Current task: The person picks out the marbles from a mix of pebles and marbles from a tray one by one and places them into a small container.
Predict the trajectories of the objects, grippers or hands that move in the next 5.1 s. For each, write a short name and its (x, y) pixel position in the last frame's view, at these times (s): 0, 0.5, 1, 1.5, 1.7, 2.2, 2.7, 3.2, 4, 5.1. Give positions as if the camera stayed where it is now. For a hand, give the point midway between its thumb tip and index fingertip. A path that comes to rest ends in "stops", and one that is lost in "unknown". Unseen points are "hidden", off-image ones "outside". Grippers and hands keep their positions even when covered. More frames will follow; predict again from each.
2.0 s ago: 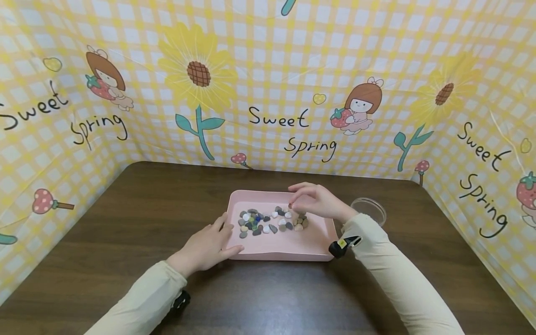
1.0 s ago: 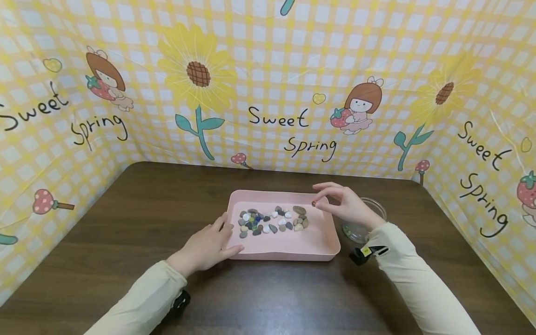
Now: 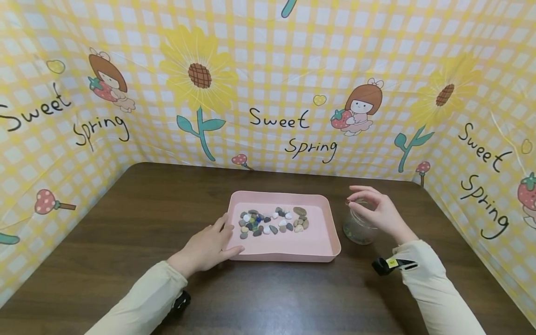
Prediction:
dark amber marble: (348, 203) (357, 202) (362, 203) hidden hidden hidden hidden hidden hidden hidden
right hand: (339, 203) (349, 203) (354, 202) (353, 205) (354, 202) (332, 191) (298, 193) (274, 198) (259, 206) (253, 225)

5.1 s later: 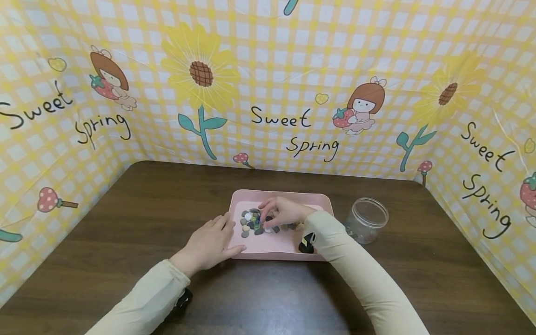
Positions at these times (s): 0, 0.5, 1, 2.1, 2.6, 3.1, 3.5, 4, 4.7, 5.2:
clear glass marble: (262, 224) (262, 225) (262, 225) (268, 213) (277, 209) (286, 207) (296, 207) (312, 204) (333, 202) (347, 202)
right hand: (255, 224) (254, 226) (254, 225) (262, 212) (270, 209) (279, 208) (288, 206) (304, 205) (326, 202) (340, 203)

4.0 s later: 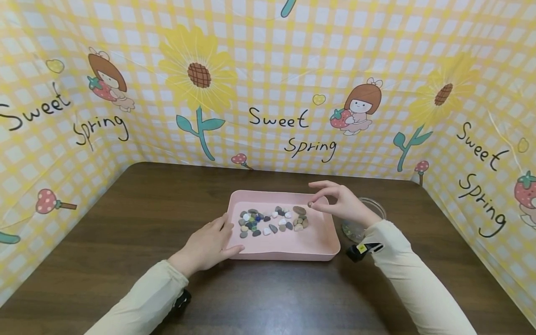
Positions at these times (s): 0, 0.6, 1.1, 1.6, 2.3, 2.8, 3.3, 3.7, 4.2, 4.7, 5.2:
clear glass marble: (310, 204) (331, 202) (345, 202) (355, 204) (355, 208) hidden hidden hidden hidden hidden hidden
right hand: (302, 205) (323, 202) (338, 203) (347, 204) (348, 209) (346, 211) (334, 197) (305, 196) (275, 199) (258, 207) (249, 215)

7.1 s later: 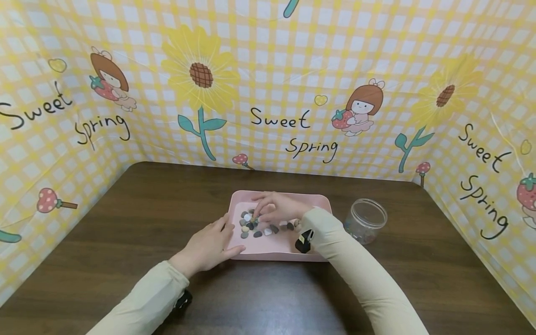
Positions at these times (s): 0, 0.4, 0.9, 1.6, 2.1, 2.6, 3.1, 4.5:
green glass marble: (255, 219) (260, 213) (271, 209) (292, 205) (311, 201) (335, 200) (351, 202) hidden
right hand: (250, 220) (254, 212) (264, 210) (284, 204) (303, 202) (327, 199) (343, 203) (362, 215)

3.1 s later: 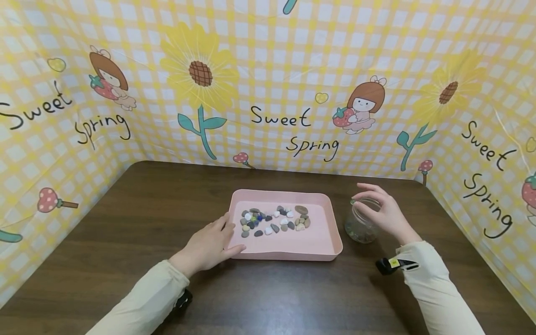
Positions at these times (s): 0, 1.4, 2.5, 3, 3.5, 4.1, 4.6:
right hand: (344, 202) (363, 215) (296, 194) (275, 194) (263, 197) (252, 206) (251, 215)

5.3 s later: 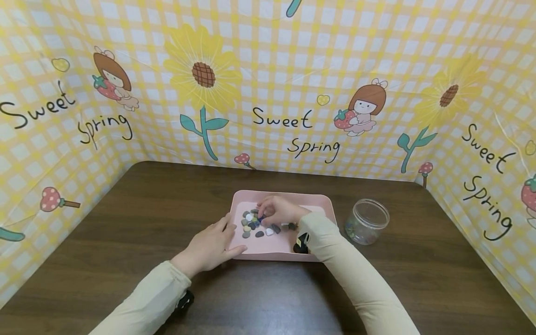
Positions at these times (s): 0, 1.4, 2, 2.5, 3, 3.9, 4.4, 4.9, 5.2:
blue glass marble: (262, 218) (280, 206) (299, 202) (314, 200) (328, 199) (354, 201) (359, 202) (361, 205) (359, 208)
right hand: (253, 220) (272, 207) (289, 203) (305, 201) (319, 200) (344, 202) (350, 204) stops

